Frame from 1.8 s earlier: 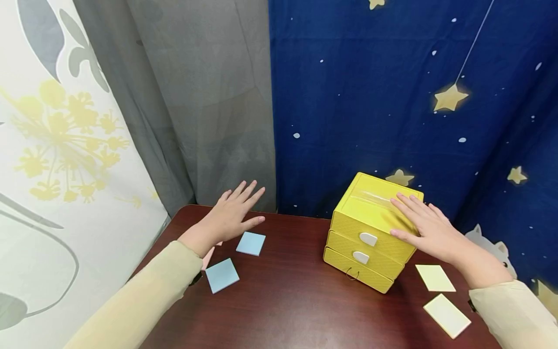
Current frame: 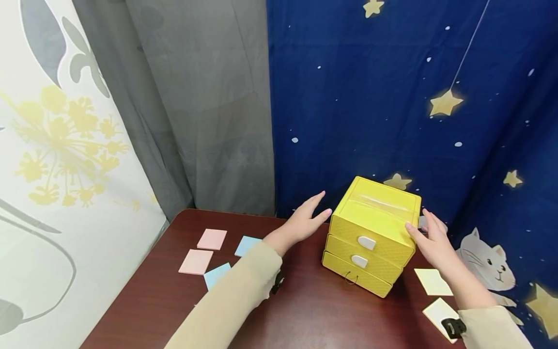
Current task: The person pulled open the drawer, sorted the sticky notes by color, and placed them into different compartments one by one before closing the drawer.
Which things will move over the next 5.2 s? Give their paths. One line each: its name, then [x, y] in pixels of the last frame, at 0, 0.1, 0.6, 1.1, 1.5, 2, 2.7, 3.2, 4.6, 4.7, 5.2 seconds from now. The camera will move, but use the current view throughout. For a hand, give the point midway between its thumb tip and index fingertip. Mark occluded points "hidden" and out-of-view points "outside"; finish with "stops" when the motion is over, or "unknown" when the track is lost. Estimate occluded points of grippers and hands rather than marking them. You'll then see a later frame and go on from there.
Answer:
yellow three-drawer organizer box: [371, 235] [371, 235] [371, 235] [371, 235] [370, 234] [364, 234] [356, 233] [350, 232] [331, 230] [330, 230] [325, 229]
yellow drawer with white handle: [367, 241] [367, 241] [367, 241] [367, 241] [367, 242] [361, 242] [355, 242] [349, 242] [330, 241] [329, 241] [325, 240]
left hand: [323, 201] [326, 201] [335, 205] [339, 207] [339, 208] [332, 209] [323, 210] [317, 211] [297, 211] [296, 211] [291, 211]
right hand: [413, 217] [413, 219] [406, 226] [406, 230] [404, 229] [397, 226] [388, 223] [381, 222] [359, 219] [358, 219] [353, 218]

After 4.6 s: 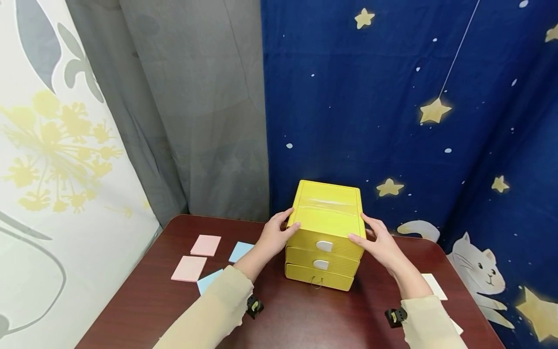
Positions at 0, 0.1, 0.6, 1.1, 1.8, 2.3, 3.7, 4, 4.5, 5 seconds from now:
yellow three-drawer organizer box: [325, 235] [325, 234] [320, 233] [315, 232] stops
yellow drawer with white handle: [324, 245] [324, 245] [319, 244] [315, 244] [312, 244] stops
left hand: [292, 216] [290, 216] [286, 215] [281, 217] [277, 217] [276, 215] [276, 217] [276, 217] [277, 218] [299, 243]
right hand: [353, 223] [351, 223] [347, 222] [341, 221] unknown

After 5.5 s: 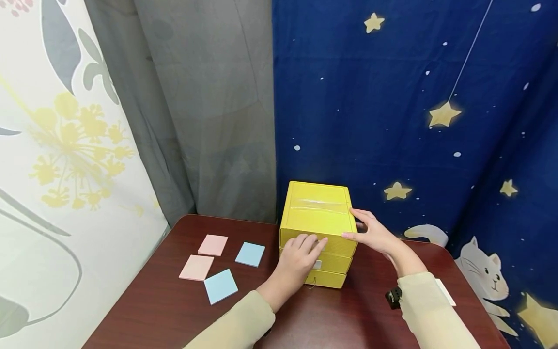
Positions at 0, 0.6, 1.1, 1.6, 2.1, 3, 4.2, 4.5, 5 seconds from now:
left hand: [317, 244] [318, 245] [317, 246] [315, 248] [313, 249] [314, 251] [314, 257] stops

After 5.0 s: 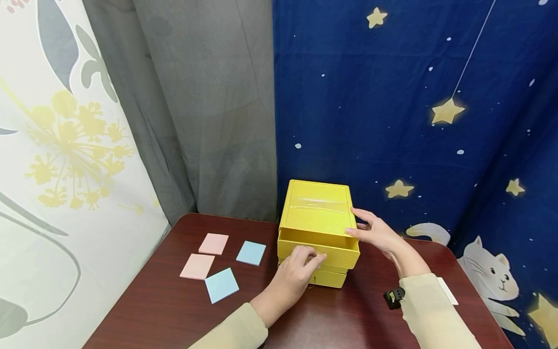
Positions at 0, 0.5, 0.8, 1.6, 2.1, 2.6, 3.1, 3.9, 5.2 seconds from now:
left hand: [317, 260] [315, 262] [316, 264] [316, 272] [316, 275] [316, 278] [316, 279] [300, 276] [233, 258]

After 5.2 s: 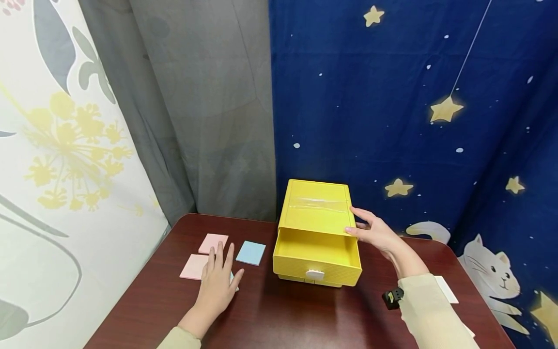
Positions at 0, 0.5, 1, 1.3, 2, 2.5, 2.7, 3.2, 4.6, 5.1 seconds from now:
blue sticky note pad: [231, 282] [231, 282] [229, 281] [228, 283] [229, 281] [233, 277] [234, 277] [237, 272] [246, 256] [252, 247]
left hand: [232, 258] [229, 272] [222, 278] [221, 281] [224, 277] [221, 270] [222, 270] [225, 271] [231, 263] [234, 259]

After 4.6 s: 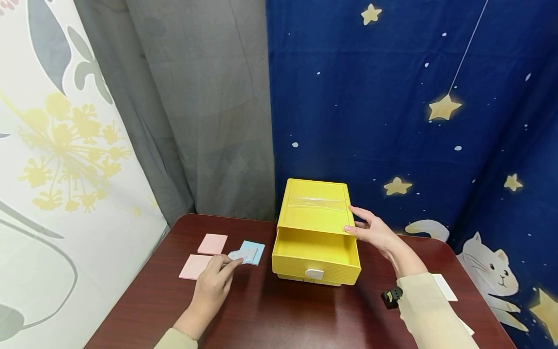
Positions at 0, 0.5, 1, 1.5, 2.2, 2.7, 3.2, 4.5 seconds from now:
blue sticky note pad: [242, 256] [247, 249] [253, 245] [259, 242] [278, 247] [283, 245] [287, 244] [301, 247]
left hand: [230, 263] [232, 259] [236, 256] [243, 255] [265, 258] [269, 257] [273, 253] [291, 248]

